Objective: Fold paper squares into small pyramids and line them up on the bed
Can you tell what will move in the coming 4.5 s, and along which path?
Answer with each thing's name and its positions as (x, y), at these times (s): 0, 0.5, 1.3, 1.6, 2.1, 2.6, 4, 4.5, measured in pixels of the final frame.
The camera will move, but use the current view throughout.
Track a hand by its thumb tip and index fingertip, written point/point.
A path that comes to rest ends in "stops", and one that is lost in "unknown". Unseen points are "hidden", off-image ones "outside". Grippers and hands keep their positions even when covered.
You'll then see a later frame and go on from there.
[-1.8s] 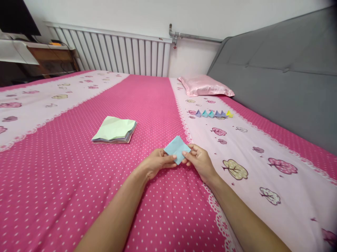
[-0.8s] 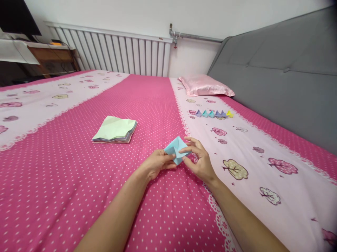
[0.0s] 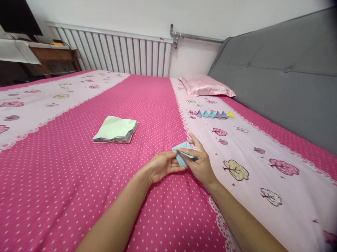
left hand: (178, 152)/(185, 154) (175, 150)/(181, 150) (183, 154)/(181, 156) (181, 156)/(179, 161) (181, 157)/(176, 163) (178, 157)/(173, 163) (178, 156)/(177, 159) (177, 158)/(173, 163)
right hand: (182, 154)/(178, 147) (182, 157)/(178, 150) (182, 153)/(182, 153) (182, 155)/(181, 155) (183, 156)/(182, 157) (186, 156)/(185, 157) (182, 156)/(183, 156) (181, 157)/(183, 161)

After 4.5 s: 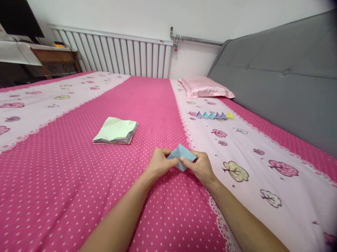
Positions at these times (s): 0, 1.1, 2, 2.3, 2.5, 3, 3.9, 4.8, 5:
light blue folded paper: (181, 156) (180, 147) (175, 148) (175, 147) (175, 146) (175, 150) (183, 153) (184, 155) (185, 155)
left hand: (177, 160)/(173, 165) (183, 154)/(182, 157) (183, 155)/(181, 151) (183, 155)/(179, 153) (183, 154)/(178, 150) (182, 154)/(180, 153) (181, 151)/(183, 155) (184, 155)/(177, 150) (184, 156)/(183, 155)
right hand: (181, 158)/(183, 162) (183, 154)/(183, 147) (186, 152)/(183, 149) (184, 153)/(181, 150) (184, 153)/(182, 153) (184, 155)/(180, 156) (186, 153)/(184, 149) (182, 156)/(189, 149) (182, 157)/(189, 149)

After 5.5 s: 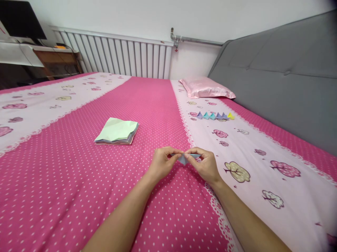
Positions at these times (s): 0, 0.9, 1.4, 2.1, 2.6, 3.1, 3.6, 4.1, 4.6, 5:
light blue folded paper: (185, 157) (185, 151) (180, 152) (178, 151) (178, 151) (184, 156) (189, 158) (185, 162) (181, 157) (183, 154)
left hand: (180, 155)/(184, 154) (188, 160)/(190, 154) (179, 149)/(181, 153) (175, 146)/(177, 150) (176, 147)/(177, 152) (182, 152)/(184, 159) (190, 157)/(190, 151) (185, 159)/(193, 156) (181, 159)/(181, 141) (186, 155)/(183, 139)
right hand: (186, 155)/(185, 155) (190, 150)/(189, 149) (185, 157)/(181, 151) (186, 159)/(182, 151) (185, 157)/(183, 147) (184, 157)/(185, 142) (187, 156)/(185, 146) (188, 156)/(181, 148) (190, 155)/(179, 147) (181, 157)/(183, 141)

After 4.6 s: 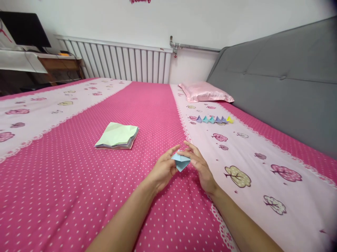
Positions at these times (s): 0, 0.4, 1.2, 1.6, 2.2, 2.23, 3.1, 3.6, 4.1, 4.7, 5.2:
light blue folded paper: (181, 162) (183, 159) (187, 163) (187, 164) (182, 169) (182, 169) (179, 158) (179, 158) (177, 159) (181, 161) (185, 161)
left hand: (181, 164)/(181, 145) (186, 160)/(183, 143) (193, 170)/(190, 173) (193, 171)/(191, 174) (189, 165)/(184, 173) (189, 165)/(183, 174) (182, 156)/(182, 163) (178, 152)/(181, 160) (176, 153)/(178, 158) (181, 156)/(185, 162) (186, 159)/(190, 164)
right hand: (190, 160)/(179, 152) (181, 161)/(183, 145) (190, 154)/(190, 160) (189, 154)/(191, 160) (183, 158)/(182, 162) (183, 159)/(182, 163) (184, 160)/(184, 159) (183, 162)/(183, 152) (183, 168)/(177, 157) (182, 162)/(179, 161) (185, 159)/(183, 157)

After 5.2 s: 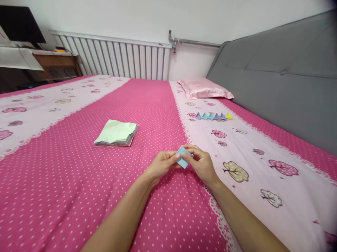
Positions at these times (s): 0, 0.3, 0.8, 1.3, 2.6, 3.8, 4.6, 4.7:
light blue folded paper: (183, 157) (183, 157) (181, 159) (185, 168) (179, 153) (182, 152) (179, 154) (179, 153)
left hand: (185, 155)/(189, 160) (184, 154)/(185, 163) (183, 156)/(181, 165) (187, 162)/(180, 173) (181, 156)/(182, 156) (184, 155)/(185, 153) (183, 154)/(180, 157) (182, 155)/(180, 155)

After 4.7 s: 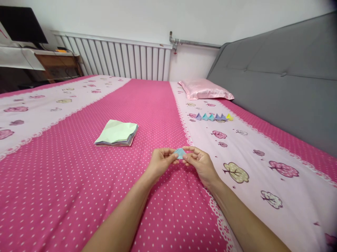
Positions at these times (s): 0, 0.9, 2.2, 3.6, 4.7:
left hand: (182, 155)/(181, 155) (179, 153)/(176, 141) (183, 155)/(183, 160) (186, 159)/(190, 158) (187, 160)/(182, 145)
right hand: (184, 155)/(183, 149) (183, 155)/(181, 150) (180, 159)/(177, 153) (188, 159)/(179, 154) (183, 156)/(182, 149)

